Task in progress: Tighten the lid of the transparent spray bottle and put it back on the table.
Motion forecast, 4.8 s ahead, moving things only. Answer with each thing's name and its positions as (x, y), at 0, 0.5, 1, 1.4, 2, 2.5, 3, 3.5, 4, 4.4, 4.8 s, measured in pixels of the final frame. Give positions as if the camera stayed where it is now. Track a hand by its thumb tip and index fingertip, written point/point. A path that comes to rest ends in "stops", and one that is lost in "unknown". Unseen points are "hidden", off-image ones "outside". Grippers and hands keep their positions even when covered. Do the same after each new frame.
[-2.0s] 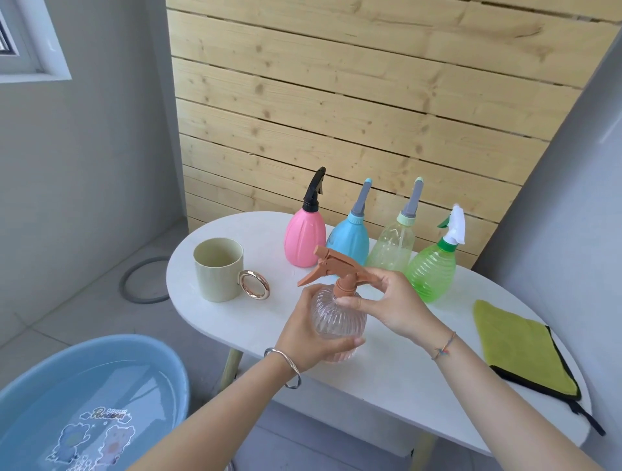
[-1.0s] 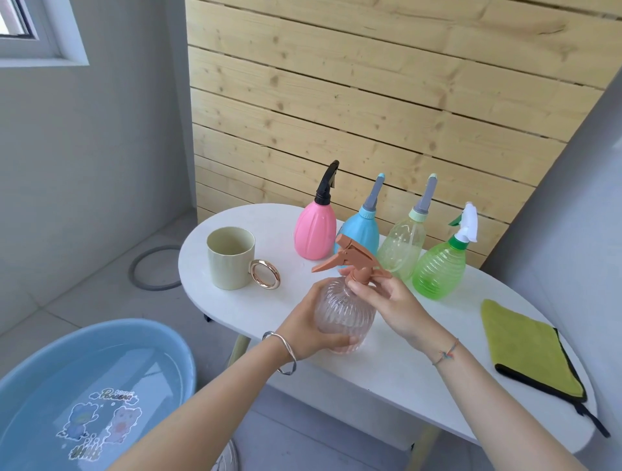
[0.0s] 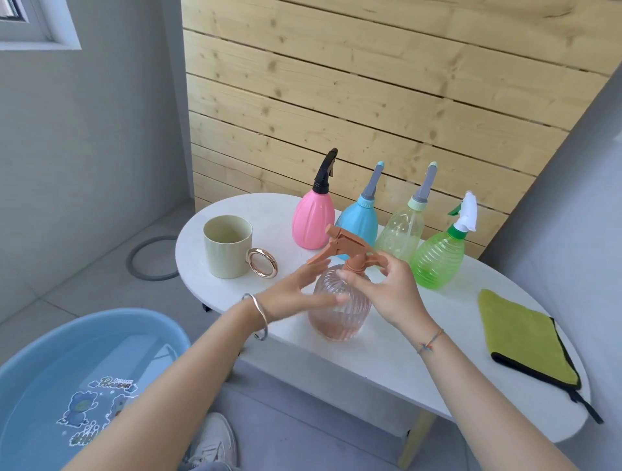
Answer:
transparent spray bottle with brown trigger lid: (341, 294) (342, 293) (343, 293) (343, 293) (344, 294) (343, 294) (344, 293) (343, 292) (336, 290) (273, 183) (264, 194)
left hand: (348, 296)/(342, 254) (350, 223)/(355, 237) (354, 224)/(356, 239) (353, 225)/(354, 240) (353, 225)/(358, 237) (350, 300)/(327, 241) (358, 321)/(343, 273) (355, 320)/(342, 269) (280, 241)/(284, 214) (226, 190)/(230, 188) (229, 182)/(237, 190)
right hand: (338, 272)/(350, 263) (346, 276)/(347, 262) (342, 275)/(355, 267) (343, 272)/(349, 262) (348, 279)/(346, 267) (350, 279)/(350, 276) (342, 275)/(351, 272) (343, 277)/(342, 261) (336, 279)/(344, 270) (269, 156)/(282, 143) (257, 175)/(268, 171)

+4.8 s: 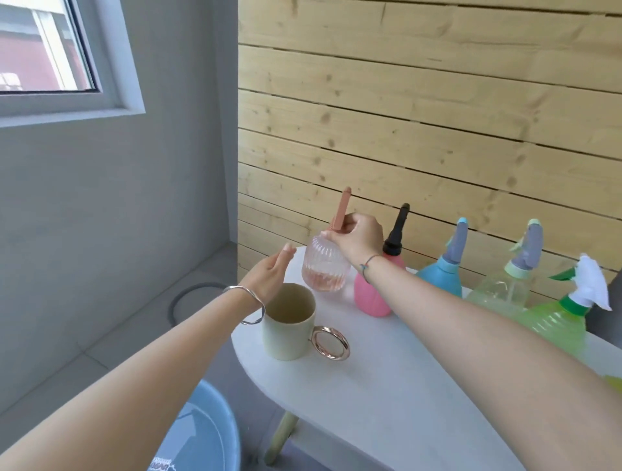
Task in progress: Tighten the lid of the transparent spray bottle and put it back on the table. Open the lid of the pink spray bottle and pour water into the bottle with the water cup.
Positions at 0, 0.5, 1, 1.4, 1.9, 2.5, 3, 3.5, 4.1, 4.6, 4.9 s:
pink spray bottle: (371, 292) (371, 292) (375, 285) (428, 303) (499, 375) (486, 350) (493, 358) (483, 375) (377, 395) (343, 401) (326, 407)
black trigger spray lid: (397, 231) (397, 231) (395, 231) (480, 205) (588, 226) (614, 197) (596, 209) (570, 227) (499, 292) (423, 383) (423, 390)
left hand: (291, 245)/(296, 250) (317, 241)/(319, 252) (338, 244)/(341, 237) (446, 325)/(393, 249) (604, 454)/(493, 341) (479, 295)/(451, 284) (484, 288)/(488, 314) (592, 386)/(521, 354) (419, 379)/(406, 369) (380, 396)/(369, 367) (360, 403)/(349, 372)
right hand: (319, 235)/(331, 229) (330, 242)/(346, 224) (376, 247)/(390, 240) (440, 230)/(450, 224) (583, 265)/(523, 253) (610, 234)/(524, 219) (563, 236)/(524, 228) (566, 256)/(497, 251) (490, 305)/(485, 291) (423, 395)/(426, 382) (421, 372)/(425, 365)

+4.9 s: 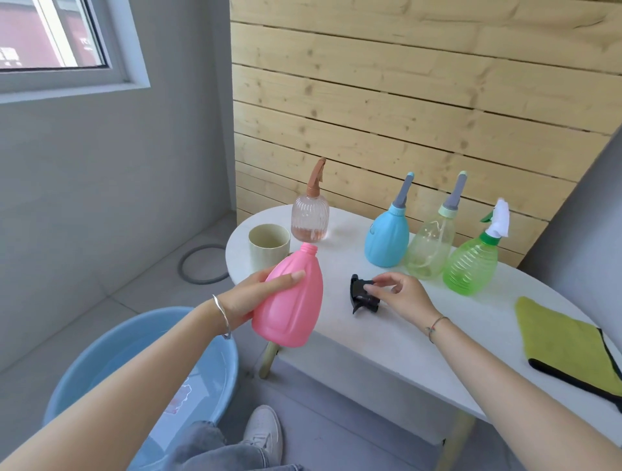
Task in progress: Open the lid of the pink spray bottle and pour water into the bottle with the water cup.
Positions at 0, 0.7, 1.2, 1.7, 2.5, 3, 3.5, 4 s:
pink spray bottle: (289, 297) (156, 317) (98, 356) (115, 368) (108, 383) (118, 384) stops
cream cup with gold ring handle: (269, 248) (223, 245) (125, 313) (167, 355) (151, 363) (138, 341) (135, 343) (126, 341)
left hand: (302, 277)/(306, 274) (163, 303)/(172, 293) (107, 344)/(110, 337) (124, 359)/(121, 355) (117, 379)/(112, 366) (133, 388)/(123, 367) stops
right hand: (366, 286)/(372, 283) (270, 251)/(262, 260) (175, 294)/(171, 307) (187, 346)/(201, 348) (186, 348)/(198, 357) (183, 326)/(197, 334) (176, 327)/(195, 336) (172, 327)/(183, 333)

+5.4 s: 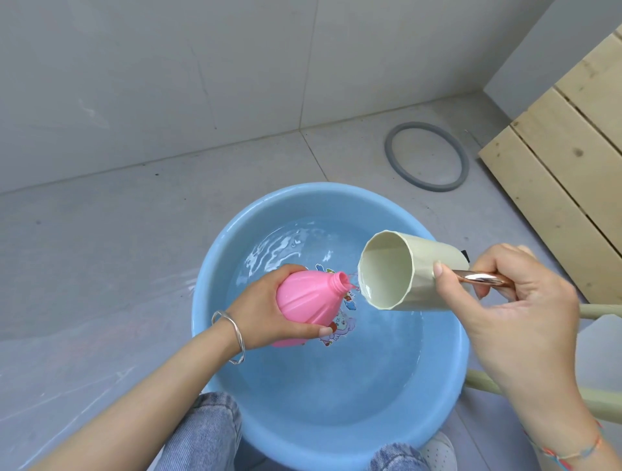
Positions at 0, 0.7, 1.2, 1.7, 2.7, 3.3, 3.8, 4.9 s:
pink spray bottle: (309, 301) (312, 306) (312, 307) (312, 306) (288, 292) (295, 296) (304, 299) (303, 300)
cream cup with gold ring handle: (408, 272) (404, 267) (397, 259) (389, 257) (374, 320) (384, 295) (392, 279) (402, 275)
left hand: (332, 332)/(314, 275) (333, 338)/(318, 279) (333, 339)/(318, 280) (334, 337)/(319, 280) (311, 303)/(295, 264) (319, 318)/(301, 268) (327, 328)/(310, 271) (327, 330)/(309, 272)
right hand: (439, 270)/(472, 299) (420, 269)/(454, 296) (404, 265)/(435, 297) (396, 270)/(423, 301) (381, 307)/(407, 324) (430, 287)/(457, 313) (451, 268)/(486, 309) (453, 263)/(490, 302)

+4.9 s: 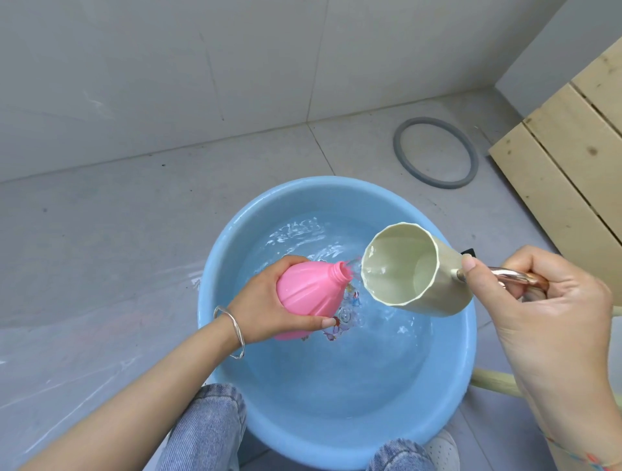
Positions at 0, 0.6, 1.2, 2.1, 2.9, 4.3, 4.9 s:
cream cup with gold ring handle: (414, 270) (418, 266) (421, 263) (413, 259) (403, 248) (382, 318) (400, 275)
left hand: (334, 324)/(316, 266) (333, 326)/(315, 268) (336, 327)/(320, 271) (339, 331)/(324, 273) (339, 329)/(323, 275) (327, 313)/(307, 265) (333, 325)/(313, 269)
right hand: (467, 259)/(504, 299) (464, 256)/(502, 293) (456, 257)/(498, 290) (430, 260)/(469, 287) (411, 254)/(442, 287) (406, 301)/(434, 324) (457, 267)/(485, 308)

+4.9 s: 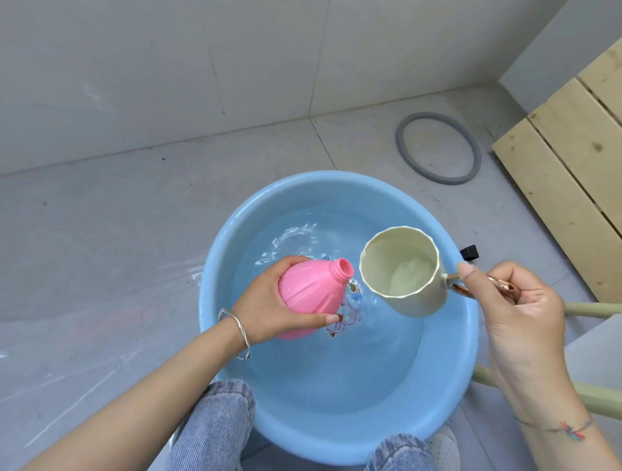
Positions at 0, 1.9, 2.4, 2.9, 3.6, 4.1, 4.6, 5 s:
cream cup with gold ring handle: (404, 271) (421, 257) (420, 255) (420, 253) (410, 250) (407, 247) (402, 272) (427, 256)
right hand: (462, 263)/(490, 304) (460, 248)/(506, 285) unknown

